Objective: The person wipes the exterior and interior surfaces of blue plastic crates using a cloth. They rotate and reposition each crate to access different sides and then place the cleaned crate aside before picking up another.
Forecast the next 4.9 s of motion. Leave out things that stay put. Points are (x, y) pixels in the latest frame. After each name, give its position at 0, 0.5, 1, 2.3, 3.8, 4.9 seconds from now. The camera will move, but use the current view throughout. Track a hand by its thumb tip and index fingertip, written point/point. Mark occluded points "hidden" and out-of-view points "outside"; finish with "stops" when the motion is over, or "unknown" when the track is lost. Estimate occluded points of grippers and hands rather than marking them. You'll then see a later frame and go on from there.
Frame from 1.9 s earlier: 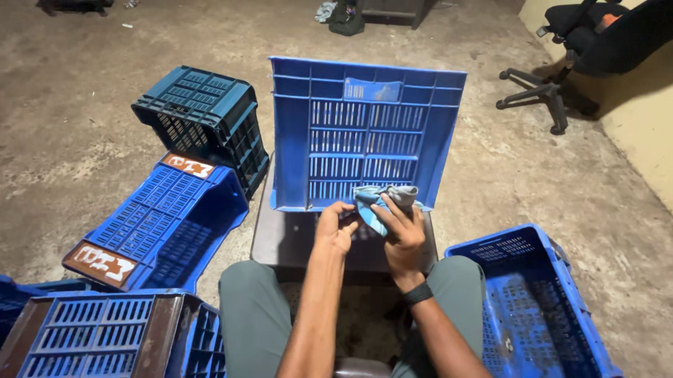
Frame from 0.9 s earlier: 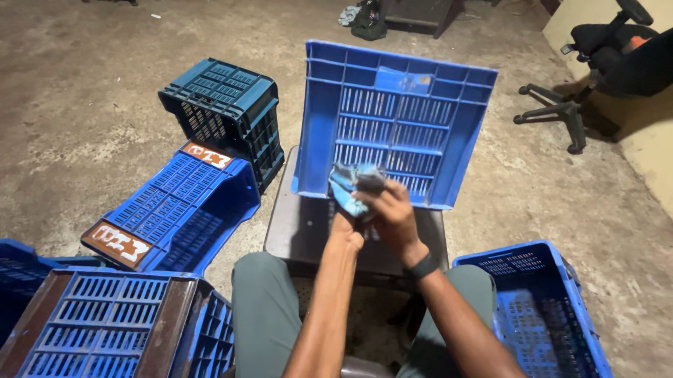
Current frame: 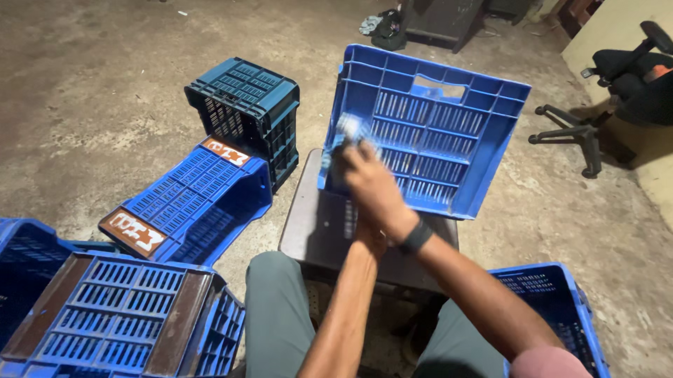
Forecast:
blue plastic crate: (423, 134) (426, 135) (418, 146) (417, 154) stops
light blue and grey cloth: (346, 145) (367, 79) (463, 137) (508, 186) (360, 86) (493, 139)
left hand: (371, 195)/(382, 185) (393, 202)/(391, 200) (392, 208)/(392, 210) (388, 220)/(389, 220) (393, 212)/(392, 209) (395, 214)/(396, 212)
right hand: (354, 178)/(348, 175) (368, 115)/(365, 111) (459, 158)/(453, 143) (500, 201)/(510, 179) (359, 120)/(345, 105) (490, 163)/(491, 143)

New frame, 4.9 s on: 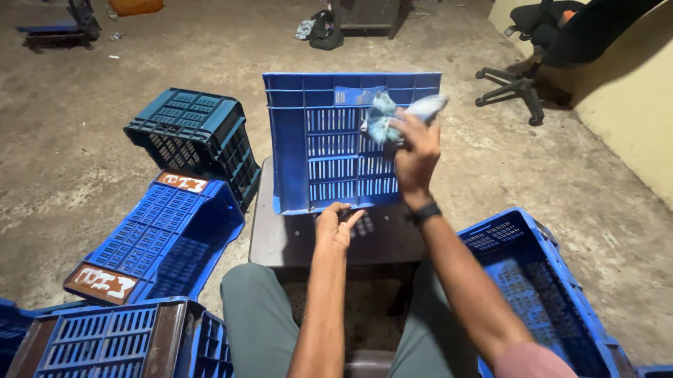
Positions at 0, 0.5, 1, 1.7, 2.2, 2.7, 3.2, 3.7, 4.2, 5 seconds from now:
light blue and grey cloth: (395, 116) (378, 176) (355, 123) (341, 211) (335, 116) (348, 206) (367, 197) (308, 193) (403, 148) (356, 118)
left hand: (344, 205)/(344, 203) (345, 207)/(344, 203) (339, 207)/(345, 207) (336, 213)/(338, 211) (350, 218)/(345, 210) (338, 217)/(342, 215) (346, 219)/(346, 217) (340, 216)/(339, 214) (342, 223)/(343, 222) (335, 232)/(338, 229)
right hand: (400, 138)/(393, 120) (387, 198)/(377, 179) (364, 146)/(349, 128) (349, 234)/(336, 217) (337, 134)/(332, 111) (360, 230)/(352, 224) (361, 223)/(359, 204) (320, 224)/(304, 205) (420, 165)/(413, 143) (363, 124)/(365, 109)

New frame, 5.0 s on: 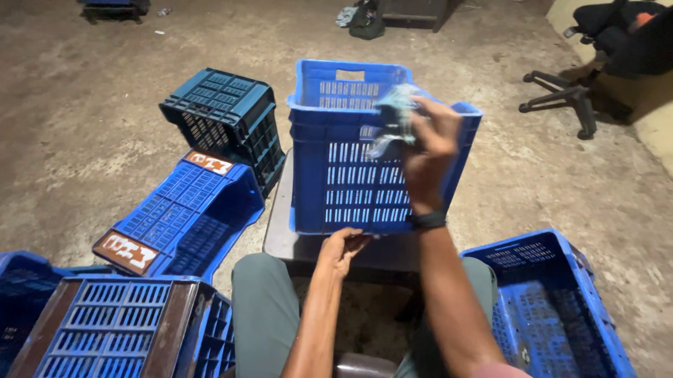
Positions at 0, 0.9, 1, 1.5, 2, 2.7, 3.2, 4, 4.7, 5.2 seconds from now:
blue plastic crate: (375, 147) (386, 153) (383, 153) (385, 151) (380, 148) (380, 146) (382, 146) (377, 147) (389, 159) (374, 160)
light blue and grey cloth: (394, 119) (327, 149) (359, 143) (402, 175) (369, 120) (411, 179) (404, 212) (356, 177) (398, 163) (369, 204)
left hand: (355, 232)/(358, 229) (361, 240)/(365, 238) (361, 239)/(366, 237) (365, 239)/(368, 236) (364, 230)/(364, 223) (363, 227)/(363, 228) (362, 225)/(361, 228) (354, 230)/(356, 230) (382, 264)/(383, 257) (362, 298)/(367, 292)
right hand: (401, 126)/(406, 111) (325, 172)/(313, 164) (365, 164)/(357, 158) (405, 195)/(407, 187) (365, 148)/(362, 127) (419, 195)/(410, 183) (406, 239)/(403, 224) (348, 190)/(342, 182) (406, 178)/(419, 153) (350, 213)/(367, 203)

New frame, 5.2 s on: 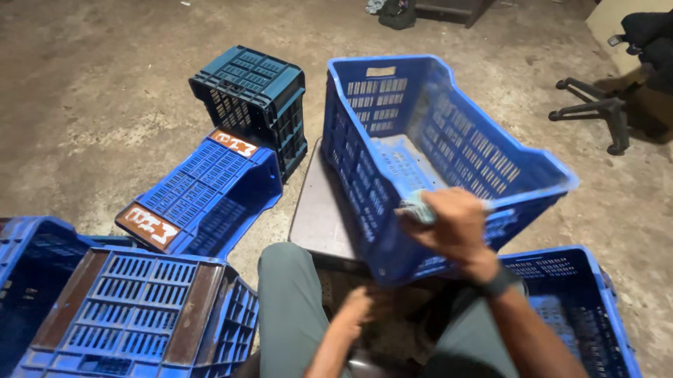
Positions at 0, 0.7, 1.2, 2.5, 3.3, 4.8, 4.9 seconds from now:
blue plastic crate: (429, 163) (406, 167) (419, 155) (419, 130) (421, 141) stops
light blue and grey cloth: (419, 208) (508, 207) (373, 156) (531, 119) (551, 114) (433, 206) (464, 180)
left hand: (376, 298)/(381, 292) (291, 134)/(292, 143) (373, 225)/(334, 210) (394, 185)/(393, 183) (400, 200)/(401, 196) (394, 211)/(395, 206) (399, 211)/(398, 206)
right hand: (397, 215)/(417, 206) (503, 243)/(501, 221) (356, 169)/(370, 153) (503, 178)/(513, 143) (517, 160)/(541, 119) (434, 248)/(430, 238) (470, 224)/(465, 206)

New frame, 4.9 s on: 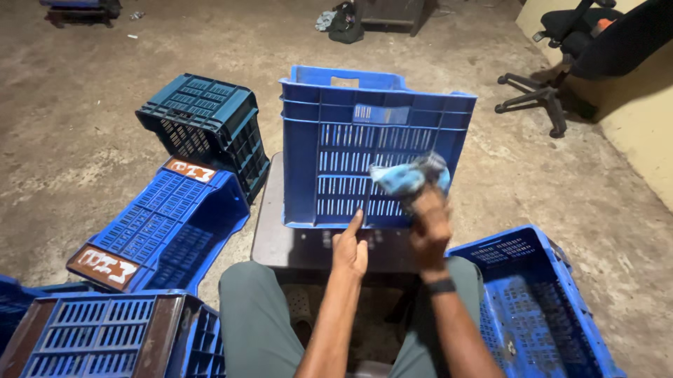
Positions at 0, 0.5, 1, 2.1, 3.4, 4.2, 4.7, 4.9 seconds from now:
light blue and grey cloth: (412, 178) (363, 115) (438, 101) (319, 117) (338, 195) (387, 152) (429, 143) (431, 131)
left hand: (359, 217)/(359, 212) (369, 236)/(367, 232) (367, 221)/(366, 217) (360, 217)/(359, 215) (335, 206)/(342, 201) (340, 212)/(339, 209) (341, 220)/(341, 218) (340, 221)/(339, 219)
right hand: (424, 220)/(416, 204) (352, 161)/(346, 115) (439, 139)/(427, 118) (333, 153)/(309, 149) (351, 229)/(339, 221) (404, 198)/(400, 183) (455, 158)/(451, 145) (452, 143)/(456, 125)

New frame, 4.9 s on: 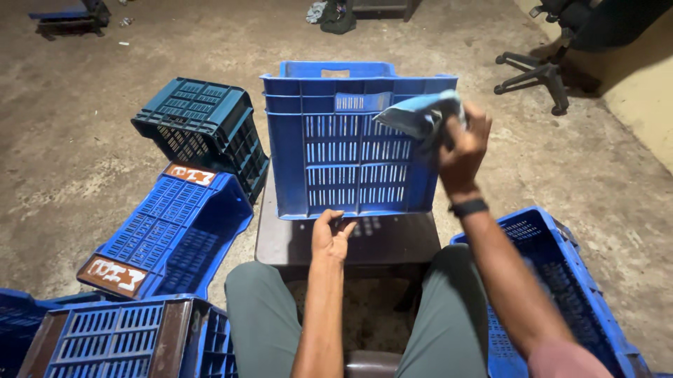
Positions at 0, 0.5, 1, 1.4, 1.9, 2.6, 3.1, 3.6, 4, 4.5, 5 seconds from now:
blue plastic crate: (357, 142) (356, 143) (354, 143) (360, 143) (365, 141) (359, 146) (359, 143) (370, 142) (372, 140) (368, 140) (367, 144)
light blue and grey cloth: (423, 118) (413, 184) (383, 134) (405, 166) (408, 132) (369, 114) (353, 128) (415, 145) (418, 138) (341, 164) (320, 178)
left hand: (337, 214)/(337, 212) (339, 216)/(337, 214) (334, 218)/(334, 212) (334, 218)/(335, 215) (346, 217)/(349, 218) (341, 222)/(344, 220) (337, 220)/(342, 217) (347, 216)/(349, 215) (353, 211)/(354, 210) (345, 211)/(351, 210) (344, 217)/(348, 210)
right hand: (445, 128)/(448, 110) (420, 216)/(424, 199) (389, 165)/(380, 137) (386, 206)/(377, 192) (403, 130)/(420, 108) (378, 129)/(367, 123) (348, 182)/(339, 149) (410, 177)/(411, 170) (412, 180)/(413, 161) (352, 191)/(351, 187) (343, 207)/(335, 199)

